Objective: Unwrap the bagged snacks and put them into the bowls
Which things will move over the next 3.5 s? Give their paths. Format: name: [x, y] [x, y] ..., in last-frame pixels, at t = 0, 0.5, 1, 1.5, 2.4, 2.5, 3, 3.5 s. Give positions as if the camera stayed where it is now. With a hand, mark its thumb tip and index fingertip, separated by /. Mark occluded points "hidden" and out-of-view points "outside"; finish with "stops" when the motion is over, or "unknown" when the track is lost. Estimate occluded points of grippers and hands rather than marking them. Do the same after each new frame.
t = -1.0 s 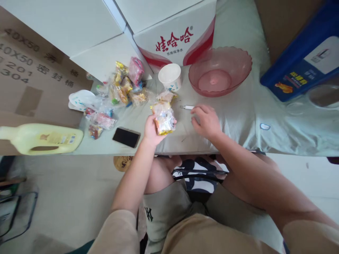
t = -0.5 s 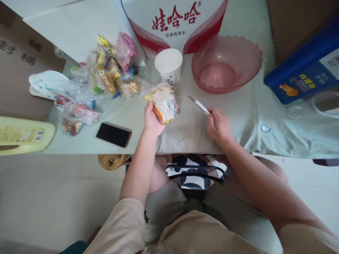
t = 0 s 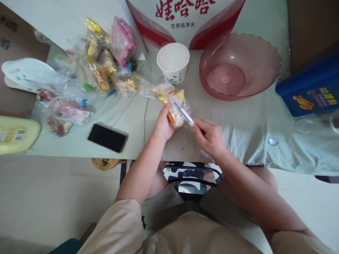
white utility knife: [187, 116] [214, 115] [219, 118] stops
bunch of yellow snack bars: [177, 111] [179, 116] [182, 124] [187, 117] [187, 120] [187, 122] [186, 129] [189, 129]
clear plastic wrap: [179, 110] [183, 116] [180, 121] [188, 117] [187, 139] [186, 139] [181, 137] [182, 139]
left hand: [168, 97]/[179, 97] [180, 116]/[171, 99] [166, 113]/[165, 112] [169, 113]/[168, 112] [178, 124]/[174, 116] [177, 120]/[175, 119] [176, 115]/[175, 118] [180, 122]/[178, 122]
right hand: [194, 125]/[187, 127] [217, 123]/[216, 114] [205, 129]/[200, 127] [207, 125]/[210, 110] [204, 129]/[199, 123] [200, 131]/[194, 120] [194, 133]/[190, 119] [195, 133]/[191, 123]

